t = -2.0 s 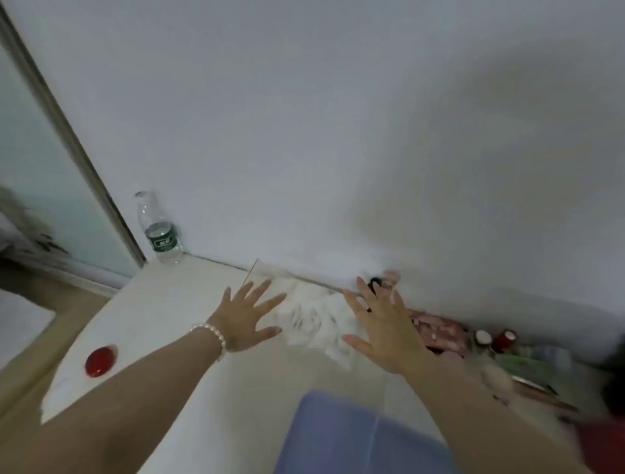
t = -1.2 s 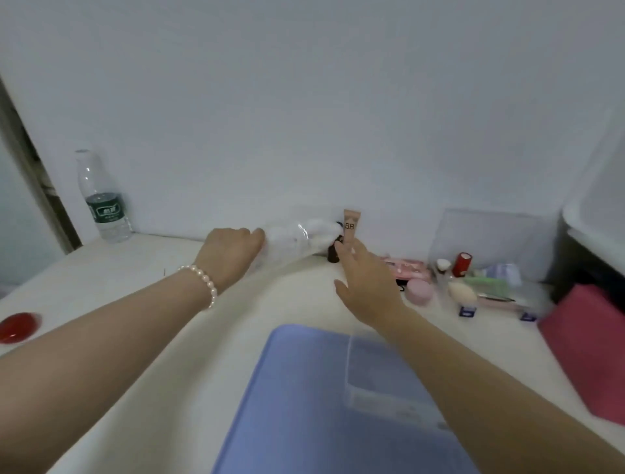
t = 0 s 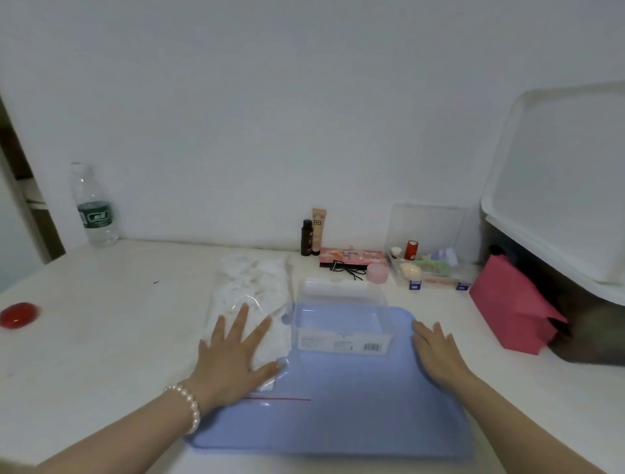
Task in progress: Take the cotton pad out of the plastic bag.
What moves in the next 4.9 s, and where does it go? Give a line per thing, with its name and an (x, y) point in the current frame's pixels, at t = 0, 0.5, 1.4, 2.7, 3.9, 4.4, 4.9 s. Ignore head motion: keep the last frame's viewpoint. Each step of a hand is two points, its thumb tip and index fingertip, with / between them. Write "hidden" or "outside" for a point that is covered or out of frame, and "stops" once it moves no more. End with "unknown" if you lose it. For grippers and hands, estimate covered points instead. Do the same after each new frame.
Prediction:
clear zip bag with red seal: (251, 318) (259, 312) (259, 312) (273, 279) (283, 280) (272, 290) (274, 294)
clear plastic storage box with label: (343, 320) (368, 322) (383, 321) stops
left hand: (284, 365)/(269, 314) (279, 372)/(274, 321) (281, 330)/(272, 289) (291, 286)/(289, 280) (283, 240)/(266, 247) (286, 245)/(268, 248) (250, 264)/(247, 279)
right hand: (421, 333)/(417, 320) (419, 316)/(421, 323) (317, 385)/(310, 377) (294, 258)/(300, 283) (295, 312)/(288, 321) (288, 325)/(298, 339) (268, 358)/(257, 291)

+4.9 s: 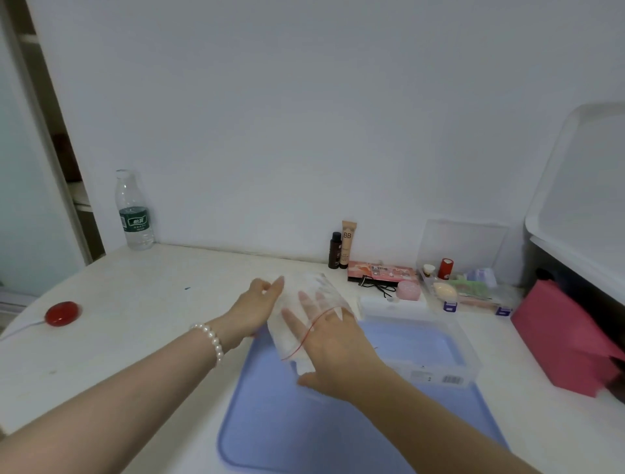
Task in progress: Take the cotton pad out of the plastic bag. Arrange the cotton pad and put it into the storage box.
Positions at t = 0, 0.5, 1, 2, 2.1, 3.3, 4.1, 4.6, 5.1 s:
clear zip bag with red seal: (308, 313) (308, 295) (309, 307) (308, 303) (308, 302) (294, 301) stops
bunch of white cotton pads: hidden hidden hidden (306, 343) (305, 342) (370, 328) (379, 282) (356, 281) (349, 283)
left hand: (283, 278)/(278, 292) (292, 277)/(273, 269) (280, 293)/(279, 284) (276, 275)/(267, 260) (282, 279)/(278, 260) (383, 319)/(385, 311) (377, 279)/(380, 267) (354, 275)/(357, 265) (351, 272)/(352, 268)
right hand: (298, 378)/(289, 306) (295, 356)/(280, 302) (303, 347)/(289, 300) (298, 386)/(305, 337) (303, 397)/(303, 345) (365, 321)/(369, 305) (409, 270)/(400, 268) (385, 281)/(378, 271) (408, 265)/(405, 263)

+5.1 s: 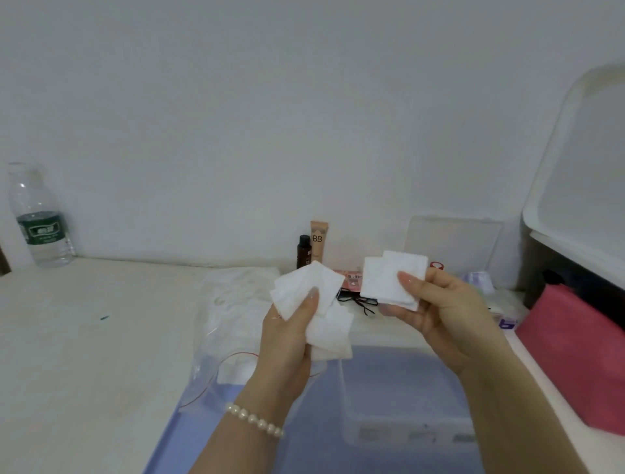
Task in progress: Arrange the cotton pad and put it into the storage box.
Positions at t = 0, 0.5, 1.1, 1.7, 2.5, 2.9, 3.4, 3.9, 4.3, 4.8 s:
bunch of white cotton pads: (314, 306) (317, 303) (326, 302) (332, 306) (326, 311) (325, 315) (365, 340) (368, 354) (366, 347) (363, 330)
left hand: (317, 290)/(320, 282) (319, 291)/(319, 275) (338, 300)/(333, 287) (330, 295)/(345, 285) (316, 290)/(351, 290) (314, 293)/(350, 294) (346, 310)/(356, 301) (362, 315)/(379, 315) (378, 352)/(384, 316) (381, 366)/(378, 307)
right hand: (395, 277)/(391, 274) (380, 285)/(380, 262) (336, 300)/(346, 289) (340, 292)/(351, 288) (345, 294)/(337, 297) (350, 304)/(343, 315) (393, 318)/(391, 319) (367, 309)/(367, 309) (364, 297)/(366, 288) (387, 280)/(401, 284)

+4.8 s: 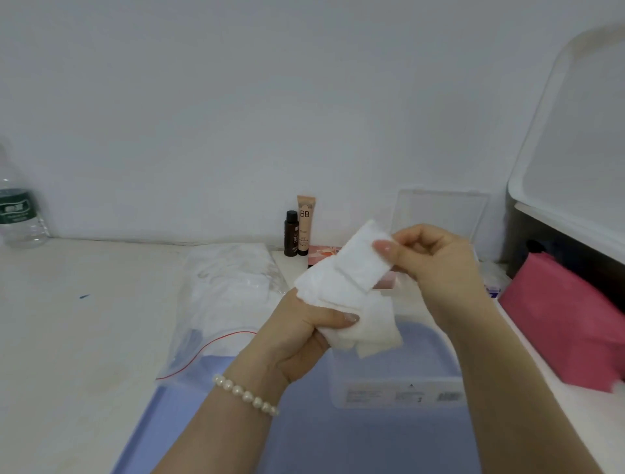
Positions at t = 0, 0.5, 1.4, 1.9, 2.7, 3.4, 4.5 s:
bunch of white cotton pads: (350, 295) (336, 281) (348, 295) (319, 275) (319, 275) (319, 273) (332, 288)
left hand: (367, 329)/(365, 273) (346, 293)/(337, 255) (365, 308)/(353, 261) (321, 270)/(321, 250) (317, 276)/(331, 251) (327, 277)/(324, 251) (337, 289)/(341, 264)
right hand: (374, 244)/(388, 247) (370, 253)/(370, 238) (349, 266)/(364, 262) (352, 273)/(357, 254) (343, 271)/(347, 253) (413, 251)/(414, 232) (355, 289)/(351, 267)

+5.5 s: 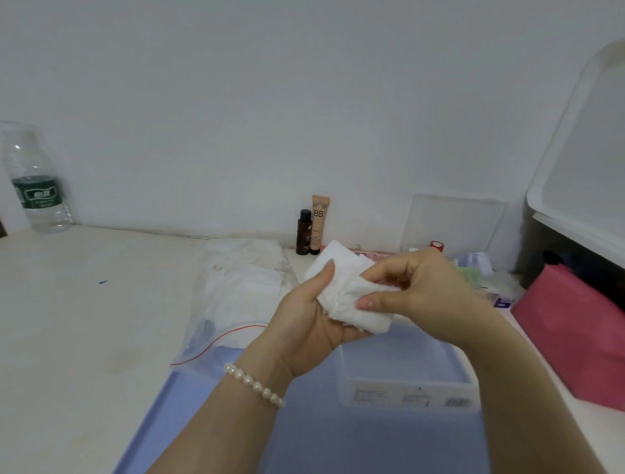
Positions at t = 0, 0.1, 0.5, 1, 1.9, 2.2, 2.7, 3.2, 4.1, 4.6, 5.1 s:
bunch of white cotton pads: (347, 288) (346, 288) (342, 287) (335, 279) (340, 266) (350, 278) (345, 284) (339, 281) (337, 267) (339, 268) (339, 282)
left hand: (335, 264)/(373, 276) (338, 264)/(374, 273) (334, 263)/(370, 267) (322, 255)/(362, 262) (334, 269)/(339, 247) (339, 260)/(352, 257) (340, 265)/(370, 266) (332, 262)/(374, 268) (339, 263)/(354, 252) (334, 261)/(357, 250) (342, 267)/(349, 260)
right hand: (353, 307)/(352, 288) (351, 305)/(350, 287) (345, 300)/(344, 271) (342, 288)/(337, 271) (385, 256)/(387, 224) (372, 288)/(372, 268) (343, 299)/(345, 270) (338, 293)/(346, 275) (355, 251)/(360, 254) (358, 253)/(360, 247) (415, 229)/(405, 222)

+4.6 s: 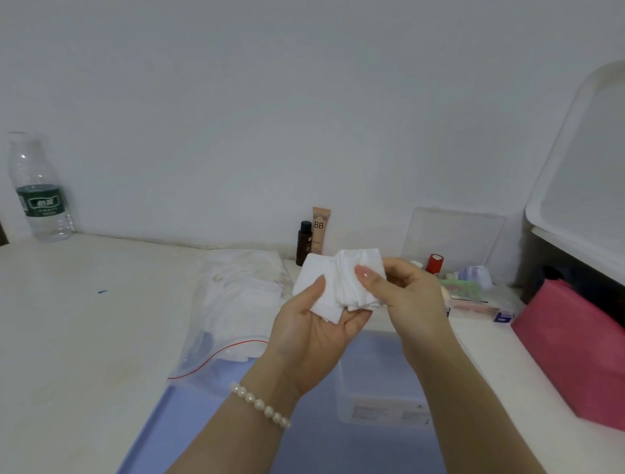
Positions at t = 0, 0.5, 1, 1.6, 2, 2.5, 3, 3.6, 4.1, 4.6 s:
bunch of white cotton pads: (339, 282) (338, 296) (348, 285) (349, 291) (334, 281) (339, 277) (352, 287) (355, 299) (350, 307) (336, 300)
left hand: (334, 275)/(357, 264) (342, 281)/(349, 274) (339, 295)/(346, 273) (339, 281)/(354, 282) (329, 273)/(345, 263) (327, 271)/(351, 260) (335, 282)/(342, 269) (349, 299)/(361, 283) (338, 283)/(358, 280) (327, 287)/(353, 287)
right hand: (358, 267)/(360, 261) (414, 244)/(404, 238) (355, 272)/(352, 270) (347, 278)/(355, 275) (376, 256)/(371, 266) (364, 269)/(362, 273) (378, 272)/(364, 267) (364, 278)/(361, 274) (350, 285)/(349, 277) (340, 301)/(357, 300)

